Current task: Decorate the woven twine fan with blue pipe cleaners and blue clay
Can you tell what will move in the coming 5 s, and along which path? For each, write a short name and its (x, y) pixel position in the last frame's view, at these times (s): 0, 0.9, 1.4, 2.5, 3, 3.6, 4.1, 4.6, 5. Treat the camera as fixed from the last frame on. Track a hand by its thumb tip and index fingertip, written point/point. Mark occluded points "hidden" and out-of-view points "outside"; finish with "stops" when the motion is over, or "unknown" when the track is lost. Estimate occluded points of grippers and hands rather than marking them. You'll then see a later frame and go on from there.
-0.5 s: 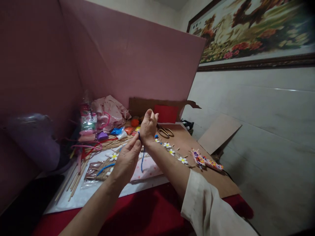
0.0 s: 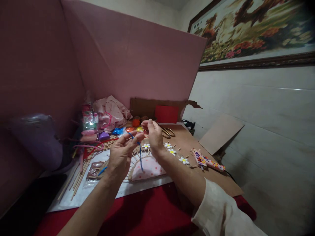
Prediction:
thin blue clay strip: (140, 146) (136, 145) (145, 143) (141, 151) (144, 148) (142, 148) (145, 150) (141, 155) (157, 179)
floral-patterned hot glue gun: (204, 161) (204, 161) (204, 161) (204, 161) (204, 161) (206, 158) (212, 139) (199, 134) (146, 131)
left hand: (140, 138)/(137, 132) (131, 134)/(129, 128) (134, 136)/(132, 135) (149, 148)/(147, 151) (145, 143)/(142, 146) (144, 145)/(141, 146) (147, 147)/(144, 149) (155, 156)/(152, 159) (168, 189)/(163, 190)
right hand: (151, 118)/(143, 122) (132, 159)/(131, 155) (145, 146)/(147, 145) (145, 153)/(142, 145) (206, 157)/(200, 148) (210, 163)/(210, 159) (211, 148)/(218, 151) (204, 150)/(206, 153) (147, 140)/(155, 141)

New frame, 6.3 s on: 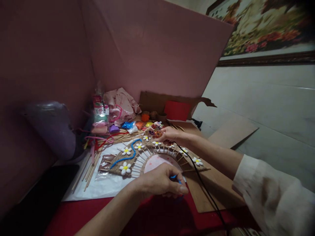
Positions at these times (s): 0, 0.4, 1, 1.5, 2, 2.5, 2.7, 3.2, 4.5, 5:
left hand: (195, 192)/(185, 192) (192, 191)/(184, 191) (193, 189)/(185, 188) stops
right hand: (153, 142)/(160, 139) (152, 141)/(163, 143) (151, 144)/(161, 146) (152, 145)/(159, 146) (152, 144)/(161, 147) (152, 142)/(163, 145) (153, 142)/(164, 146) (151, 145)/(161, 147) (151, 140)/(164, 144) (151, 141)/(165, 145)

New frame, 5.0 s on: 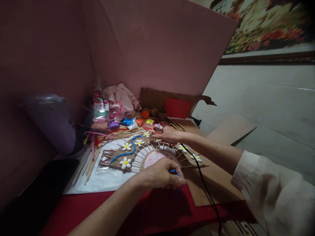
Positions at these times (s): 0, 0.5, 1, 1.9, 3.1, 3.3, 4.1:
floral-patterned hot glue gun: (157, 128) (159, 126) (161, 125) (162, 124) (165, 124) (165, 124) (168, 125)
right hand: (151, 137)/(164, 141) (151, 133)/(164, 139) (154, 131)/(166, 137) (155, 130)/(167, 136) (158, 128)/(168, 134) (159, 129)/(169, 134) (161, 130)/(172, 136)

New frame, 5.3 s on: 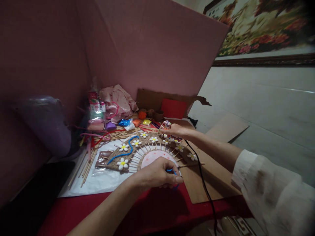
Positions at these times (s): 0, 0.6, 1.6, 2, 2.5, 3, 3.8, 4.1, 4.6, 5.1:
thin blue clay strip: (171, 171) (171, 171) (172, 172) (171, 173) (172, 173) (171, 172) (171, 171) (171, 171) (171, 170) (173, 160)
floral-patterned hot glue gun: (165, 126) (166, 127) (168, 132) (169, 132) (170, 133) (173, 131) (198, 119) (207, 144) (211, 156) (218, 157)
left hand: (188, 180)/(178, 182) (189, 180)/(179, 182) (188, 182)/(179, 182) (185, 182)/(178, 183) (185, 182)/(178, 183) (184, 182)/(178, 182) (185, 181)/(177, 181) (186, 180)/(178, 181) (187, 179)/(178, 179) (178, 150)/(170, 158)
right hand: (158, 131)/(169, 137) (158, 132)/(170, 138) (161, 137)/(174, 143) (163, 138)/(174, 144) (163, 139)/(176, 146) (164, 134)/(175, 143) (195, 126)/(196, 125) (210, 151)/(203, 145) (216, 162)/(205, 152) (188, 150)/(182, 145)

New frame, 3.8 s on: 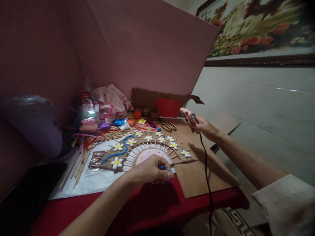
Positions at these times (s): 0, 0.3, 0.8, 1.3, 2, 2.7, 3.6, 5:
thin blue clay strip: (163, 167) (164, 168) (163, 167) (164, 156) (159, 146) (159, 143) (158, 143) (135, 129)
floral-patterned hot glue gun: (189, 117) (199, 141) (203, 152) (216, 153) stops
left hand: (176, 176)/(169, 177) (177, 175)/(170, 177) (178, 174)/(170, 175) (170, 147)/(162, 154) (160, 138)/(160, 147) (158, 138)/(156, 147) (159, 143)/(156, 146) (124, 126)/(124, 128)
right hand: (187, 124)/(188, 123) (202, 147)/(196, 142) (208, 157)/(198, 149) (179, 147)/(174, 142) (161, 147)/(163, 148) (159, 144)/(162, 145) (161, 141)/(162, 143) (147, 134)/(147, 135)

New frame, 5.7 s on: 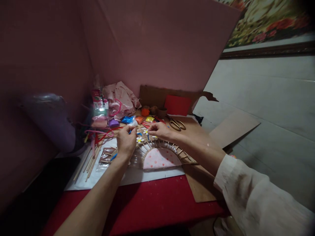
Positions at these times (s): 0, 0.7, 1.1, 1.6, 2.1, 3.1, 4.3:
thin blue clay strip: (142, 128) (146, 135) (147, 135) (150, 135) stops
left hand: (136, 129)/(137, 130) (138, 136)/(144, 133) (142, 139)/(146, 138) (144, 140)/(148, 140) (145, 139)/(150, 136) (147, 139)/(151, 137) (146, 135)/(150, 134)
right hand: (149, 133)/(150, 135) (152, 132)/(151, 133) (154, 133)/(153, 134) (155, 133)/(153, 134) (154, 133)/(153, 133) (154, 133)/(153, 133) (157, 131)/(153, 130)

